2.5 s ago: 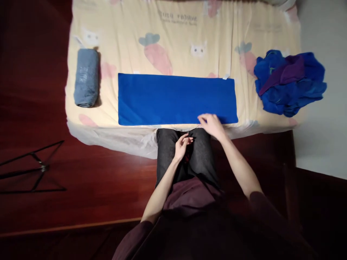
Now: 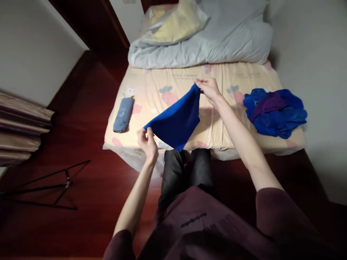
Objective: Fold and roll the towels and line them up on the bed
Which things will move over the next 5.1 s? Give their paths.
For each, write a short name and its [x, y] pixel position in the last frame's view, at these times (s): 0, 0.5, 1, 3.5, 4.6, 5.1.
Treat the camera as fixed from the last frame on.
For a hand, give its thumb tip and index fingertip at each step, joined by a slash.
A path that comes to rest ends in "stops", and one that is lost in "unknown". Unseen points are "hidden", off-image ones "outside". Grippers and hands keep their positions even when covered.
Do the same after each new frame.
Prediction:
blue towel: [178, 121] [183, 115] [191, 121] [188, 126] stops
left hand: [149, 127]/[151, 133] [131, 83]/[132, 93] [134, 85]/[131, 92] [171, 144]/[168, 146] unknown
right hand: [188, 79]/[194, 81] [220, 80]/[228, 75] [247, 81]/[250, 82] [207, 143]/[213, 140] [200, 106]/[204, 106] [198, 102]/[201, 105]

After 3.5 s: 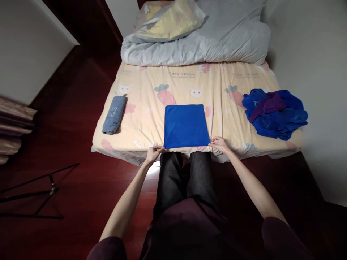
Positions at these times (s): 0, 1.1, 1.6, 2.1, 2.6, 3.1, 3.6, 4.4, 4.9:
right hand: [207, 144]/[213, 141] [199, 105]/[202, 105] [196, 101]/[199, 104] unknown

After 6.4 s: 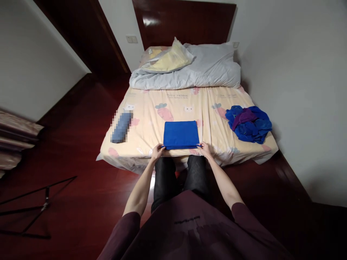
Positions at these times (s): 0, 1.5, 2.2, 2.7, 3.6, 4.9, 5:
left hand: [166, 146]/[164, 146] [162, 147]/[163, 149] [162, 146]/[163, 149] [163, 146]/[163, 147] [169, 150]/[173, 144] [165, 144]/[163, 148] [165, 145]/[163, 147]
right hand: [196, 146]/[199, 146] [199, 142]/[199, 143] [199, 141]/[198, 143] [199, 142]/[198, 144] [194, 148]/[190, 143] [196, 142]/[201, 147] [196, 143]/[202, 147]

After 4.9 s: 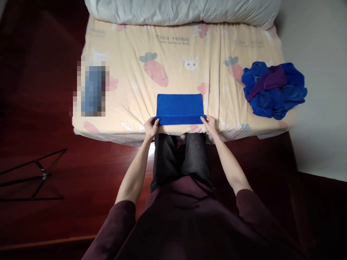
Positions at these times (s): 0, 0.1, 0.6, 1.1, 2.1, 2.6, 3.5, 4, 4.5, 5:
left hand: [159, 118]/[157, 123] [159, 119]/[157, 122] [158, 120]/[157, 121] [158, 121]/[156, 122] [163, 126]/[167, 121] [162, 127]/[167, 118] [158, 119]/[157, 118] [158, 119]/[156, 117] [158, 120]/[155, 117] [159, 121]/[158, 115]
right hand: [201, 117]/[206, 122] [201, 118]/[206, 123] [201, 119]/[207, 125] [200, 121]/[203, 120] [200, 124]/[194, 122] [200, 124]/[194, 118] [201, 118]/[201, 117] [200, 117]/[202, 117] [200, 119]/[203, 115] [200, 119]/[202, 114]

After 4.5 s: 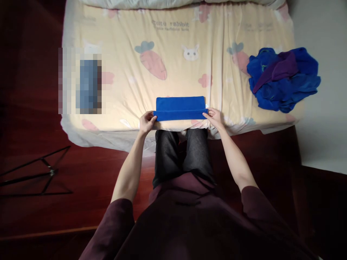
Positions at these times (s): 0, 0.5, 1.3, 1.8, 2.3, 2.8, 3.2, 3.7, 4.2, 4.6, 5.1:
left hand: [158, 116]/[155, 112] [158, 117]/[157, 111] [168, 121]/[172, 110] [164, 119]/[172, 111] [161, 121]/[162, 114] [157, 115]/[156, 112] [157, 116]/[156, 116] [157, 116]/[154, 115] [153, 115]/[149, 109] [184, 132]/[183, 125] [171, 112]/[171, 118]
right hand: [202, 114]/[205, 110] [201, 114]/[204, 108] [197, 118]/[192, 111] [202, 117]/[193, 110] [200, 116]/[198, 110] [202, 110]/[204, 107] [203, 111]/[205, 109] [203, 111]/[205, 111] [205, 112]/[205, 106] [186, 117]/[183, 108] [184, 120]/[184, 109]

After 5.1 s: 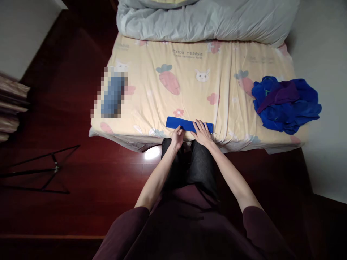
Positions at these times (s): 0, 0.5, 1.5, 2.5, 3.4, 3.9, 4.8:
blue towel: [189, 126] [180, 117] [114, 96] [117, 97] [120, 94] [122, 100] [122, 100]
purple towel: [282, 95] [282, 95] [282, 95] [282, 95] [282, 95] [282, 95] [304, 81]
left hand: [180, 123]/[179, 129] [179, 114]/[177, 114] [106, 97]/[99, 94] [117, 107]/[107, 90] [136, 114]/[137, 115] [156, 146]/[161, 137] [172, 175]/[173, 167]
right hand: [191, 132]/[192, 122] [191, 129]/[193, 115] [122, 114]/[121, 107] [119, 115]/[120, 102] [179, 156]/[176, 146] [246, 138]/[248, 133] outside

